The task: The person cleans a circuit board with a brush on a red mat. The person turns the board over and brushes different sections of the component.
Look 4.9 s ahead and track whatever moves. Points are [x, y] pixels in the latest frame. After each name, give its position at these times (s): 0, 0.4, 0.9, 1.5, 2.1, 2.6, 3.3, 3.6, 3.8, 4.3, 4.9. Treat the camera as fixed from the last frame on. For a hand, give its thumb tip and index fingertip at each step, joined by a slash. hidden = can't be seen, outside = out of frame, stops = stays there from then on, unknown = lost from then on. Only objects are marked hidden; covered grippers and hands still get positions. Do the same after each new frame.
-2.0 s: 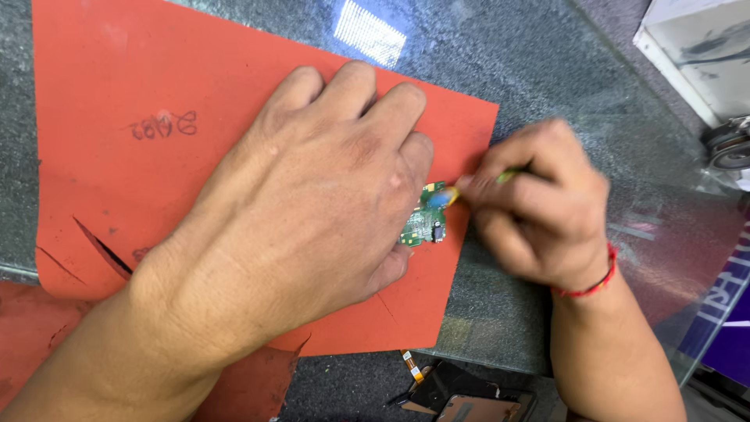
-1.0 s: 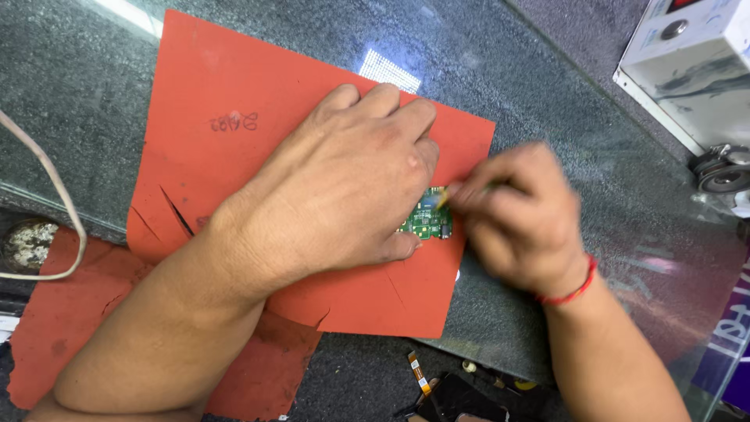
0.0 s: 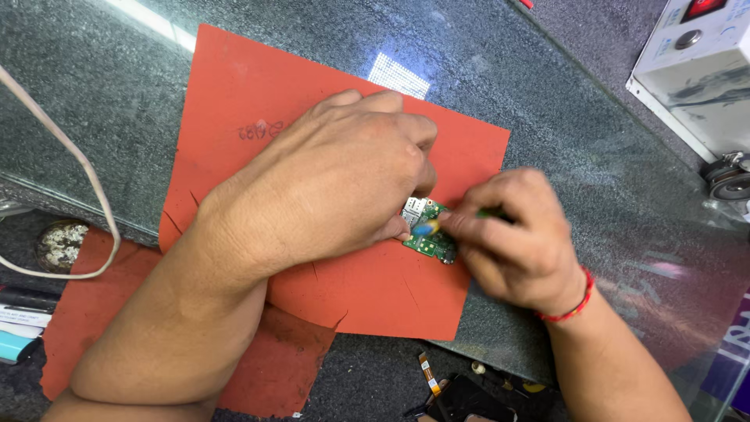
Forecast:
small green circuit board: [429, 230] [426, 229] [438, 228] [437, 224] [436, 227] [444, 225] [448, 227] [443, 231] [451, 227] [454, 224] [458, 225]
blue, yellow and green toothbrush: [463, 217] [460, 217] [478, 198] [470, 222] [468, 216] [479, 197] [481, 199] [471, 201] [503, 206] [505, 215] [516, 193]
left hand: [402, 230]/[401, 202] [399, 231]/[403, 201] [401, 219]/[389, 205] [398, 198]/[397, 199] [408, 201]/[394, 208] [411, 207]/[397, 211] [420, 204]/[412, 204] [423, 248]/[433, 187] [423, 248]/[435, 199] [415, 239]/[422, 199] [429, 241]/[436, 191]
right hand: [463, 233]/[452, 227] [458, 230]/[449, 225] [468, 204]/[468, 206] [474, 237]/[467, 232] [476, 233]/[470, 226] [479, 201]/[473, 202] [485, 208]/[475, 205] [465, 210]/[464, 209] [503, 212]/[493, 207] [497, 230]/[499, 225] [513, 195]/[509, 190]

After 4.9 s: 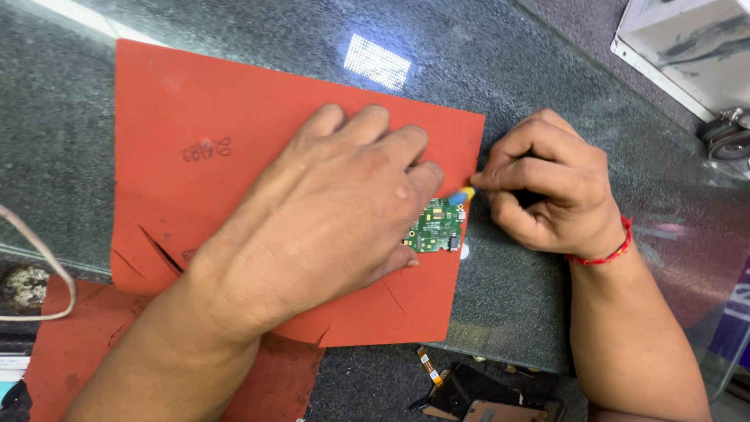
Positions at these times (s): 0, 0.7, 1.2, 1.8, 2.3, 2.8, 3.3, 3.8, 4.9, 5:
small green circuit board: [432, 226] [439, 212] [410, 222] [404, 220] [409, 220] [405, 219] [404, 213] [406, 212] [396, 209] [399, 211]
blue, yellow and green toothbrush: [492, 183] [520, 132] [505, 146] [441, 202] [452, 192] [435, 209] [445, 179] [447, 183] [430, 211] [437, 201]
left hand: [405, 245]/[406, 193] [420, 215]/[418, 187] [383, 250]/[387, 194] [386, 241]/[381, 188] [386, 238]/[383, 180] [384, 243]/[378, 188] [360, 227]/[372, 186] [363, 224]/[363, 198] [365, 231]/[357, 198] [373, 226]/[363, 198]
right hand: [490, 185]/[485, 181] [512, 133]/[511, 122] [500, 148]/[497, 131] [437, 218]/[416, 212] [437, 206]/[427, 193] [426, 218]/[420, 221] [437, 189]/[422, 182] [436, 189]/[424, 189] [427, 225]/[416, 223] [423, 212]/[415, 211]

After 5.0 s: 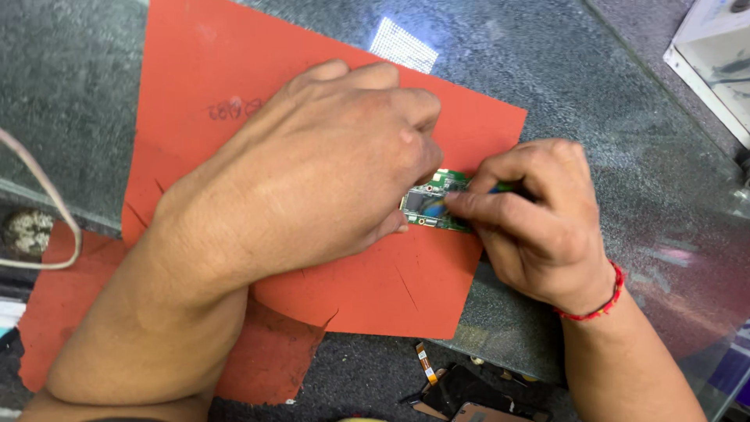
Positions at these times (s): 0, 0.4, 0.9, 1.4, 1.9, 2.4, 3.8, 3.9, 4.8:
small green circuit board: [434, 200] [439, 207] [427, 207] [435, 212] [434, 186] [436, 183] [430, 192] [432, 188] [431, 208]
blue, yellow and green toothbrush: [473, 196] [476, 186] [456, 199] [476, 189] [456, 206] [469, 189] [514, 170] [546, 159] [559, 137]
left hand: [404, 214]/[398, 183] [396, 215]/[390, 187] [392, 198]/[385, 187] [394, 204]/[393, 190] [396, 201]/[405, 172] [408, 211]/[439, 129] [410, 222]/[427, 157] [411, 215]/[425, 152] [401, 223]/[437, 165]
right hand: [456, 205]/[450, 203] [458, 190]/[460, 189] [448, 210]/[442, 213] [458, 188]/[457, 192] [448, 216]/[435, 206] [465, 206]/[461, 209] [501, 178]/[504, 170] [535, 165]/[539, 155] [545, 133]/[551, 136]

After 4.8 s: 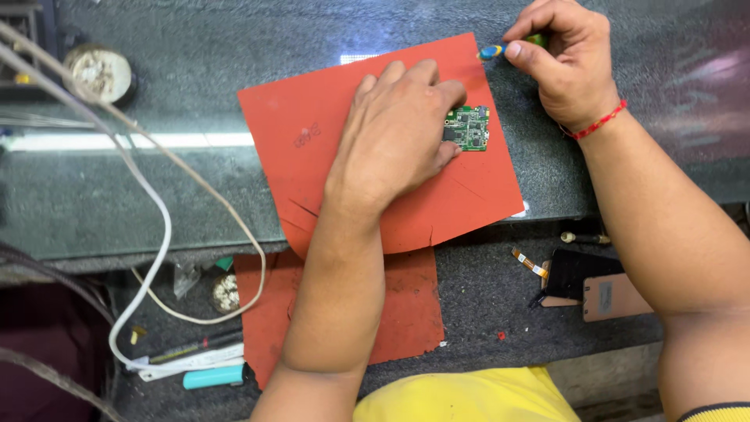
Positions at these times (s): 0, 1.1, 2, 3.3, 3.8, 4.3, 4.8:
blue, yellow and green toothbrush: [519, 45] [496, 102] [494, 102] [496, 83] [503, 95] [503, 82] [498, 95]
left hand: [453, 151]/[454, 102] [464, 142]/[448, 102] [465, 142]/[450, 100] [465, 143]/[447, 105] [468, 144]/[455, 104] stops
right hand: [509, 48]/[515, 47] [493, 113]/[498, 107] [492, 111]/[497, 106] [485, 94]/[492, 84] [493, 105]/[501, 95] [493, 92]/[500, 88] [489, 106]/[495, 97]

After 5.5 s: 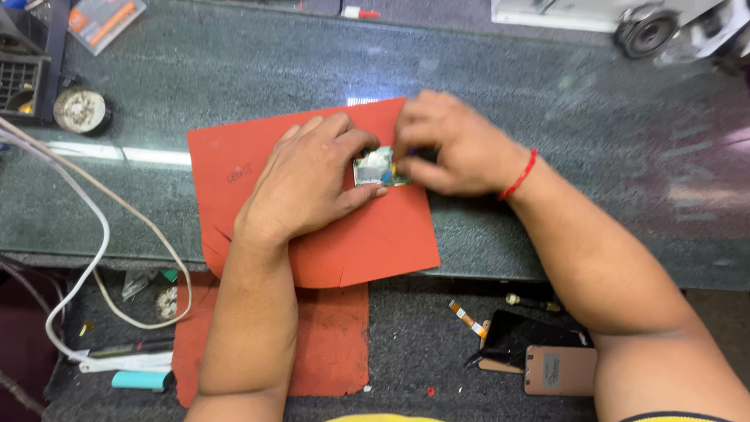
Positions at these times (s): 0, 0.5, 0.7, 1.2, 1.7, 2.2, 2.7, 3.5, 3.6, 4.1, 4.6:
small green circuit board: [380, 168] [386, 165] [384, 176] [383, 176] [385, 177] [388, 180] [388, 179] [382, 183] [391, 179] [380, 187] [375, 190]
blue, yellow and green toothbrush: [409, 161] [420, 157] [414, 168] [410, 171] [394, 157] [395, 156] [395, 152] [390, 172] [405, 145] [389, 162] [382, 162]
left hand: [378, 190]/[371, 149] [381, 189]/[380, 146] [387, 199]/[371, 158] [389, 199]/[373, 156] [391, 201]/[377, 132] [390, 204]/[380, 127] [390, 205]/[383, 117] [389, 206]/[376, 116] [388, 207]/[372, 121] [383, 211]/[372, 132] [376, 212]/[369, 137]
right hand: [407, 170]/[411, 162] [422, 165]/[424, 158] [416, 178]/[416, 171] [411, 182]/[415, 178] [393, 168]/[394, 160] [391, 163]/[399, 157] [391, 160]/[401, 153] [390, 183]/[391, 176] [396, 152]/[396, 144] [384, 173]/[383, 160] [380, 174]/[380, 164]

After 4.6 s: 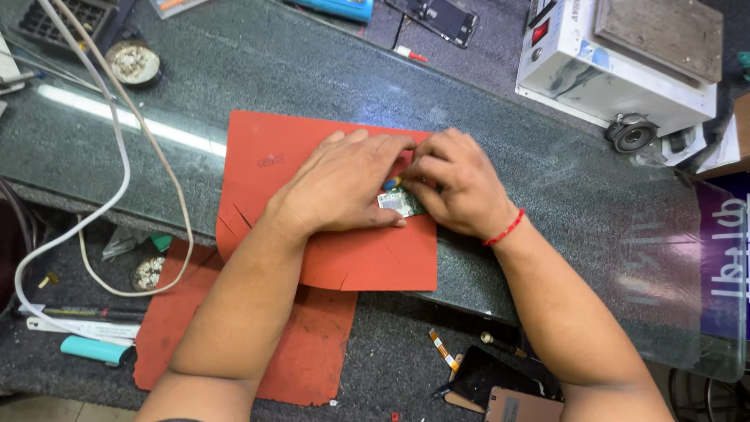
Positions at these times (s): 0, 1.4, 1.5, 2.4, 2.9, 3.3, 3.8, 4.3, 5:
blue, yellow and green toothbrush: [412, 177] [443, 177] [436, 200] [442, 172] [435, 190] [428, 189] [424, 194] [430, 198] [416, 200]
left hand: [396, 220]/[407, 152] [396, 221]/[399, 181] [392, 219]/[399, 176] [402, 222]/[394, 184] [402, 228]/[391, 194] stops
right hand: [407, 188]/[411, 178] [432, 180]/[437, 175] [434, 210]/[434, 207] [442, 178]/[430, 169] [439, 200]/[427, 193] [429, 202]/[420, 194] [427, 207]/[421, 201] [436, 208]/[429, 203] [429, 211]/[417, 207]

